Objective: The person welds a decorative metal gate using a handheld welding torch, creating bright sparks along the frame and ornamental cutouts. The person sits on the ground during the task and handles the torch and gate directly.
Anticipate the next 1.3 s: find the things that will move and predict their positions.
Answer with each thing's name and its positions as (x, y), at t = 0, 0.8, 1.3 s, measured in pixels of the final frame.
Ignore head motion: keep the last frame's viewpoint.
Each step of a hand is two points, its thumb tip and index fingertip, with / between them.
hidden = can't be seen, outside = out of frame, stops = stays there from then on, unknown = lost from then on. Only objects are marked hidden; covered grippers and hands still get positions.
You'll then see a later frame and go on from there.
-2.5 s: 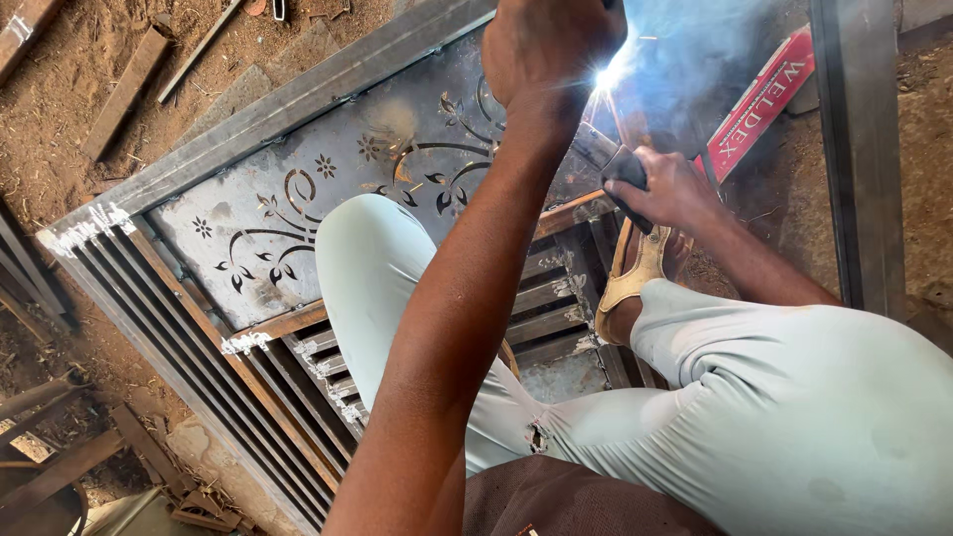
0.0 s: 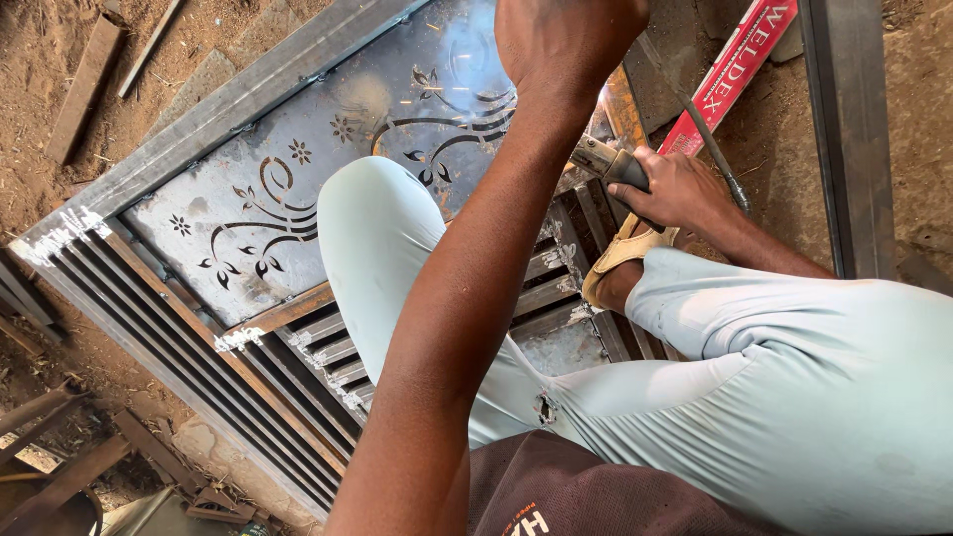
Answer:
right hand: (612, 193)/(635, 165) (621, 190)/(646, 152) (623, 190)/(650, 153)

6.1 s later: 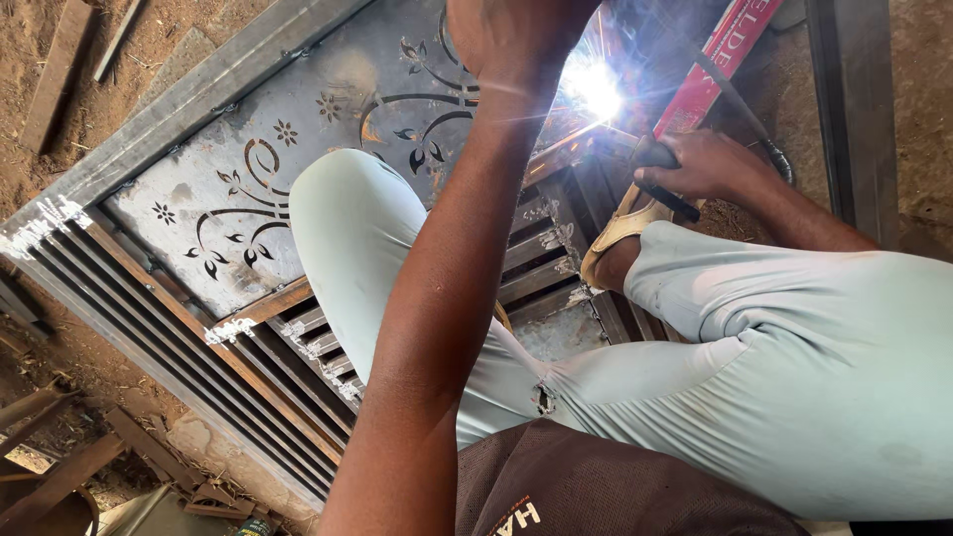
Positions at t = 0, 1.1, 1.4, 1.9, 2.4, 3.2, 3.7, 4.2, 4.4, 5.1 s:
welding electrode holder with black handle: (643, 152) (650, 150) (671, 135) outside outside (775, 86) (647, 197) (605, 170) (642, 111) outside
hammer with wooden handle: hidden hidden outside outside (566, 31) (532, 298) (517, 351) (547, 385) (584, 404) (707, 386)
right hand: (641, 176)/(660, 156) (644, 174)/(659, 154) (684, 166)/(693, 124) outside outside (768, 160)/(802, 48) (699, 225)/(681, 153) (651, 196)/(639, 128) (705, 114)/(669, 52) outside

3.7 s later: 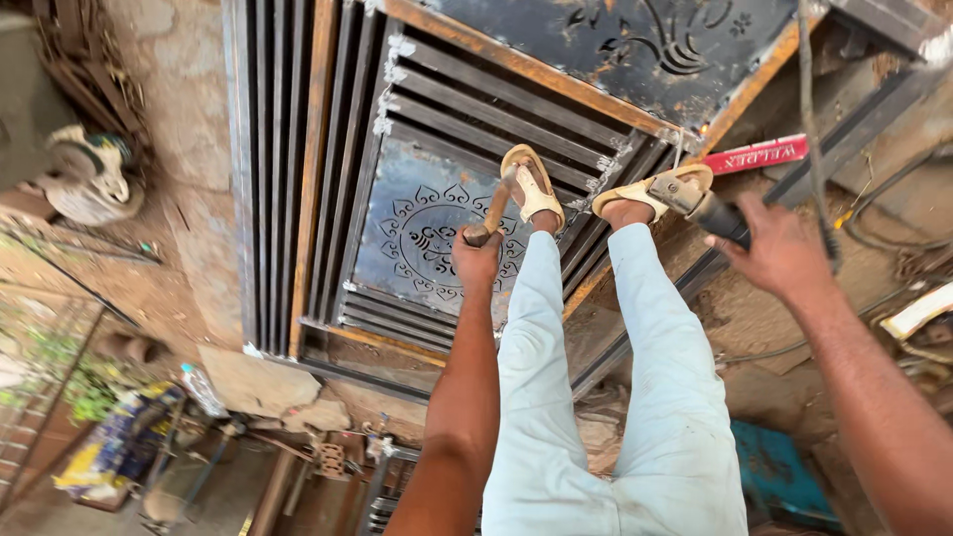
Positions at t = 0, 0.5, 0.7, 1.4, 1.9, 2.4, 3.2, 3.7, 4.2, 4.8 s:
welding electrode holder with black handle: (704, 208) (694, 177) (732, 173) (899, 106) outside hidden hidden hidden outside outside
hammer with wooden handle: (493, 211) (466, 249) (469, 281) (561, 330) (547, 324) (590, 353) (583, 231) (618, 149) outside outside
left hand: (502, 231)/(485, 232) (490, 268)/(467, 269) (494, 299)/(471, 298) (578, 338)/(552, 330) (567, 328)/(545, 328) (609, 350)/(576, 350) (613, 261)/(578, 264) (659, 186)/(625, 196) outside outside
right hand: (709, 242)/(741, 206) (705, 210)/(733, 177) (758, 203)/(777, 164) (915, 150)/outside outside outside outside outside outside outside

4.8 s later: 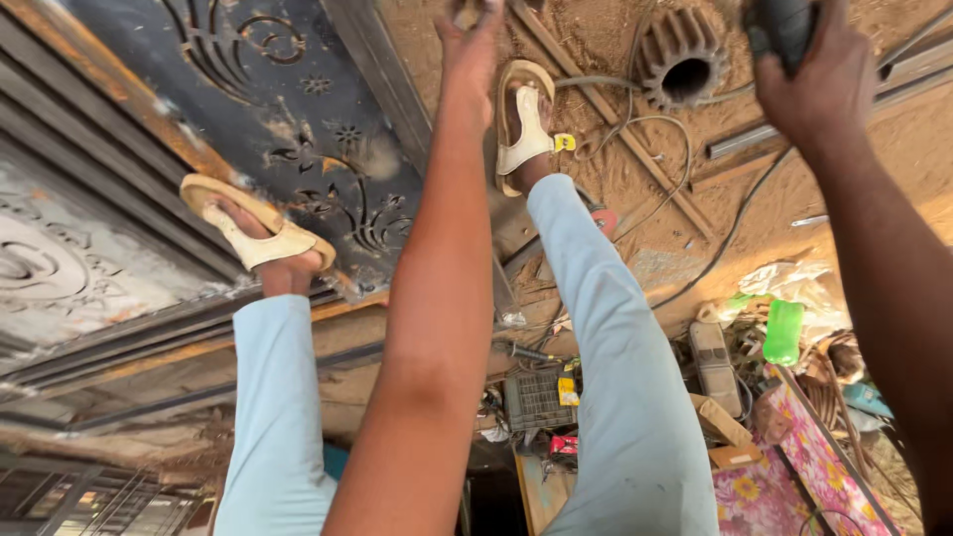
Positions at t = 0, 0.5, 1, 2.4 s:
welding electrode holder with black handle: (783, 24) outside hidden outside
hammer with wooden handle: (468, 12) hidden hidden (570, 18)
left hand: (500, 31)/(451, 30) (461, 175)/(455, 172) (496, 176)/(488, 171) (375, 344)/(372, 340)
right hand: (777, 76)/(809, 42) outside outside (612, 208)/(616, 187)

